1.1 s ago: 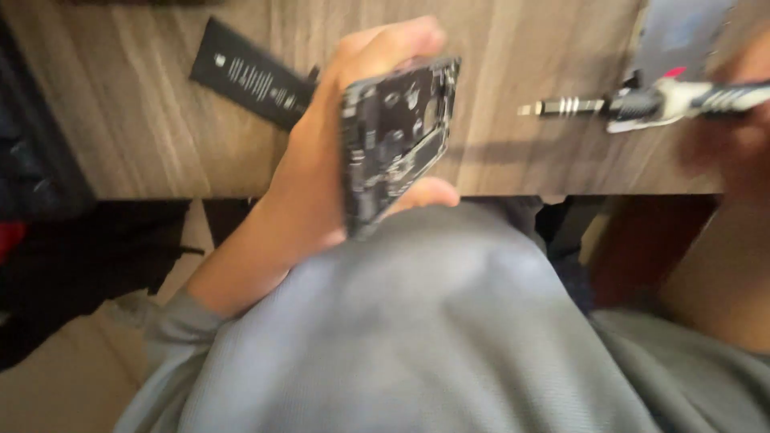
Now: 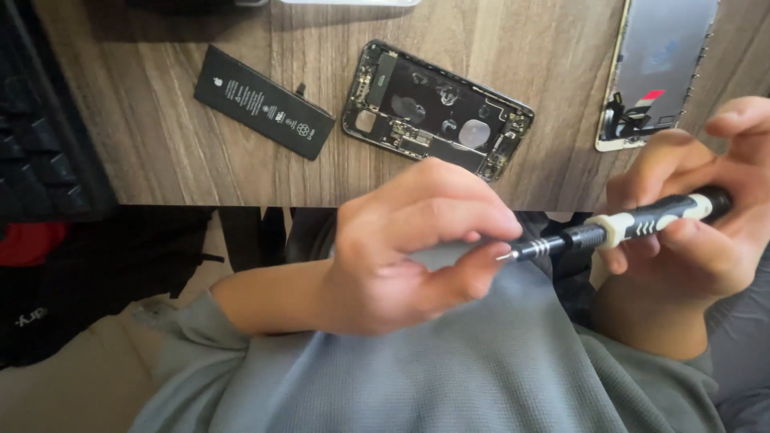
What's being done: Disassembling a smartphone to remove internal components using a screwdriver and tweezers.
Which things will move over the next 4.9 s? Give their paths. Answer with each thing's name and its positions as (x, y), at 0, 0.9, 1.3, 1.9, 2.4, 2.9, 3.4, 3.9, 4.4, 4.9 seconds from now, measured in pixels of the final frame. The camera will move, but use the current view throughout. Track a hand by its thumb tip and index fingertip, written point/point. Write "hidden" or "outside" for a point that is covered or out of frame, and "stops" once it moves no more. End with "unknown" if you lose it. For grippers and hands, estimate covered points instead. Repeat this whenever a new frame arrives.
black and white precision screwdriver: (616, 229) (614, 261) (616, 263) (617, 277) (618, 283) (596, 257) (655, 172) (656, 157) (656, 154) (658, 148)
small silver screwdriver bit: (507, 256) (497, 266) (499, 262) (501, 269) (499, 278) (476, 237) (338, 59) (240, 25) stops
left hand: (506, 244)/(511, 226) (483, 246)/(503, 249) (478, 245)/(503, 250) (475, 251)/(503, 261) (469, 258)/(503, 273) (477, 235)/(475, 241) (313, 48)/(316, 85) outside outside outside
right hand: (678, 222)/(721, 136) (675, 272)/(669, 257) (673, 275)/(677, 253) (682, 299)/(657, 273) (674, 301)/(659, 274) (641, 271)/(755, 244) (695, 200)/(690, 194) (695, 187)/outside (693, 173)/outside (697, 167)/outside

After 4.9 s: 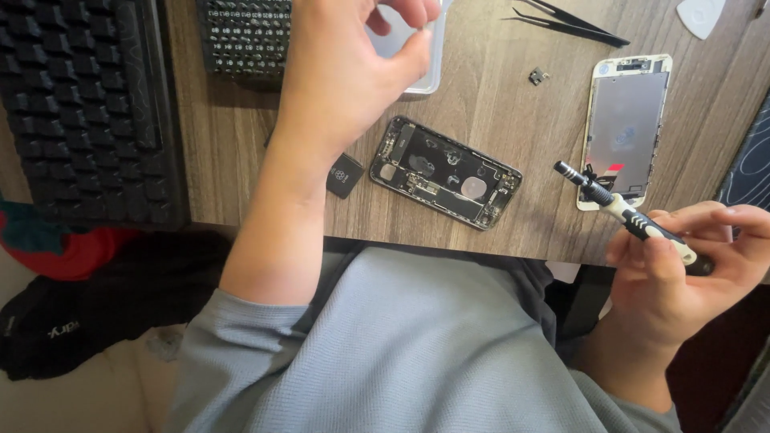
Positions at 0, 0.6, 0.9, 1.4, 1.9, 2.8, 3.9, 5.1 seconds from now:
black and white precision screwdriver: (626, 213) (643, 184) (562, 153) (520, 185) (539, 189) (681, 121) (561, 204) (543, 251)
small silver screwdriver bit: hidden hidden (509, 242) (506, 265) (507, 258) (622, 185) hidden hidden
left hand: (417, 29)/(420, 28) (476, 148)/(479, 133) (501, 259)/(495, 237) (497, 289)/(490, 261) (481, 253)/(488, 246) outside (459, 152)/(464, 159) (455, 222)/(461, 211)
right hand: (657, 230)/(718, 220) (679, 233)/(731, 212) (558, 250)/(550, 228) (511, 263)/(524, 256) (515, 251)/(530, 253) (630, 181)/(644, 193) (596, 244)/(601, 219) (593, 272)/(583, 254)

